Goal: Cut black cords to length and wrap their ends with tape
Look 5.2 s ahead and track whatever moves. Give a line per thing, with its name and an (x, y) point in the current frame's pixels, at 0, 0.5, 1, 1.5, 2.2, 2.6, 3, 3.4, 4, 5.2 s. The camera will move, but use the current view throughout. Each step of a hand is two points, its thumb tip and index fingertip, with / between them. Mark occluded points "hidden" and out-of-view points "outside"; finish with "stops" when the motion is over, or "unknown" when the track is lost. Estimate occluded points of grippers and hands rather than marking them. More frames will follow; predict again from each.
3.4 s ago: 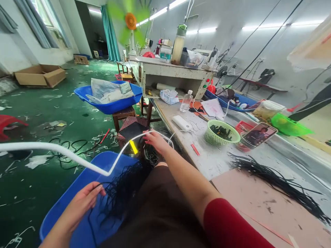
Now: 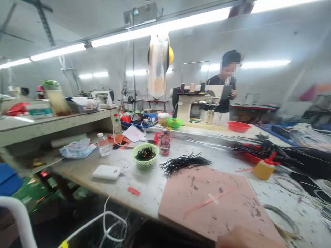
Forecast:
black braided cord: hidden hidden hidden outside outside outside (246, 222) (252, 215) (240, 218) (241, 217)
roll of masking tape: (280, 220) (280, 220) (280, 220) (280, 220) (280, 220) (280, 220) (281, 208) (294, 229) (269, 239) (276, 240)

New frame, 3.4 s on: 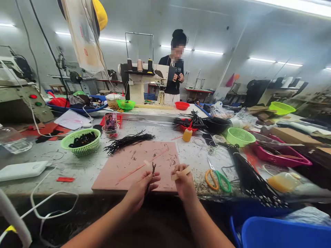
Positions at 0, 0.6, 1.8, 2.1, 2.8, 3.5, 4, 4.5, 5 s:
black braided cord: (152, 174) (145, 179) (146, 178) (145, 177) (148, 179) (147, 181) (158, 176) (172, 170) (188, 182)
roll of masking tape: (181, 173) (164, 185) (166, 184) (165, 183) (165, 185) (165, 186) (198, 160) (195, 163) (195, 163)
scissors with orange and green handles: (216, 176) (216, 176) (216, 176) (216, 176) (216, 176) (216, 176) (216, 176) (214, 173) (206, 227)
left hand: (155, 174)/(155, 177) (144, 178)/(144, 182) (146, 180)/(145, 182) (144, 180)/(141, 183) (144, 182)/(144, 186) (146, 183)/(147, 190) (159, 179)/(156, 186) (171, 175)/(169, 179) (186, 185)/(184, 189)
right hand: (177, 172)/(180, 173) (150, 181)/(147, 177) (145, 179)/(149, 181) (144, 181)/(145, 180) (146, 183)/(144, 183) (146, 183)/(148, 186) (187, 164)/(185, 161) (219, 180)/(220, 175) (201, 232)/(196, 221)

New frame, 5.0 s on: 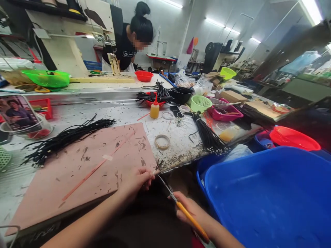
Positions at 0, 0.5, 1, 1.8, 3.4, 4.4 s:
black braided cord: (156, 169) (168, 180) (182, 190) (143, 183) (101, 174) (94, 169)
scissors with orange and green handles: (178, 203) (189, 211) (174, 198) (149, 177) (135, 133) (170, 133)
left hand: (155, 174)/(153, 179) (169, 181)/(167, 186) (186, 190)/(181, 192) (147, 182)/(145, 188) (61, 213)/(63, 216) (60, 207)/(59, 208)
right hand: (175, 212)/(169, 200) (184, 219)/(177, 211) unknown

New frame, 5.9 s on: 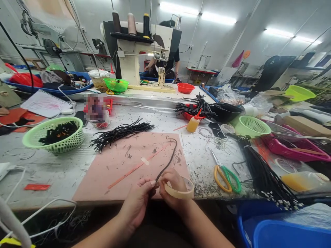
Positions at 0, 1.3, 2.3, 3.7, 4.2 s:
black braided cord: (165, 167) (162, 162) (171, 180) (151, 162) (147, 157)
roll of masking tape: (179, 189) (177, 185) (181, 185) (199, 163) (199, 163)
scissors with orange and green handles: (224, 174) (224, 174) (224, 174) (214, 158) (214, 176)
left hand: (158, 181)/(155, 185) (156, 179)/(153, 182) (160, 186)/(158, 194) (152, 179)/(152, 185) (144, 173)/(142, 179)
right hand: (162, 183)/(162, 183) (156, 179)/(157, 176) (159, 186)/(155, 186) (212, 163)/(211, 166) (208, 178)/(208, 164)

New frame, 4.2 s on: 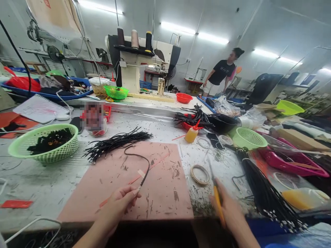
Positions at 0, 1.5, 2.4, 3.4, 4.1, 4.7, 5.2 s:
black braided cord: (146, 171) (65, 201) (82, 203) (134, 187) (140, 185) (142, 183) (130, 167)
scissors with orange and green handles: (216, 192) (111, 173) (122, 159) (173, 147) (174, 152) (173, 152) (177, 151)
left hand: (142, 189)/(140, 196) (90, 162)/(91, 166) (102, 179)/(104, 184) unknown
right hand: (210, 195)/(210, 179) (108, 180)/(110, 175) (121, 167)/(123, 150) (174, 153)/(173, 142) (174, 155)/(174, 148) (172, 155)/(174, 147) (179, 152)/(177, 146)

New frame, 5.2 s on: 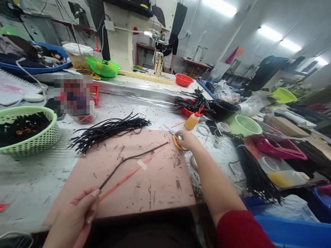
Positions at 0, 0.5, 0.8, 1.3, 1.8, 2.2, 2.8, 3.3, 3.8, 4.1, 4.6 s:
black braided cord: (127, 160) (146, 155) (151, 158) (154, 167) (152, 170) (149, 169) (150, 168) (151, 168) (142, 168) (154, 171) (147, 170)
roll of masking tape: (194, 163) (200, 159) (193, 180) (164, 220) (175, 218) (175, 212) (170, 210) (171, 209) (171, 209) (175, 211) (176, 210)
left hand: (104, 189)/(97, 195) (129, 182)/(127, 181) (137, 187)/(133, 187) (142, 200)/(140, 201) (143, 205)/(137, 210) (138, 197)/(135, 197) (140, 199)/(136, 202) (140, 199)/(137, 201) (139, 198)/(138, 201) (141, 203)/(137, 208) (141, 205)/(144, 207)
right hand: (178, 141)/(175, 134) (192, 159)/(193, 161) (180, 176)/(183, 172) (144, 208)/(143, 205) (148, 201)/(146, 206) (144, 200)/(147, 199) (141, 199)/(147, 197) (143, 198)/(148, 196) (141, 197)/(144, 190) (144, 200)/(144, 202) (143, 201)/(139, 196)

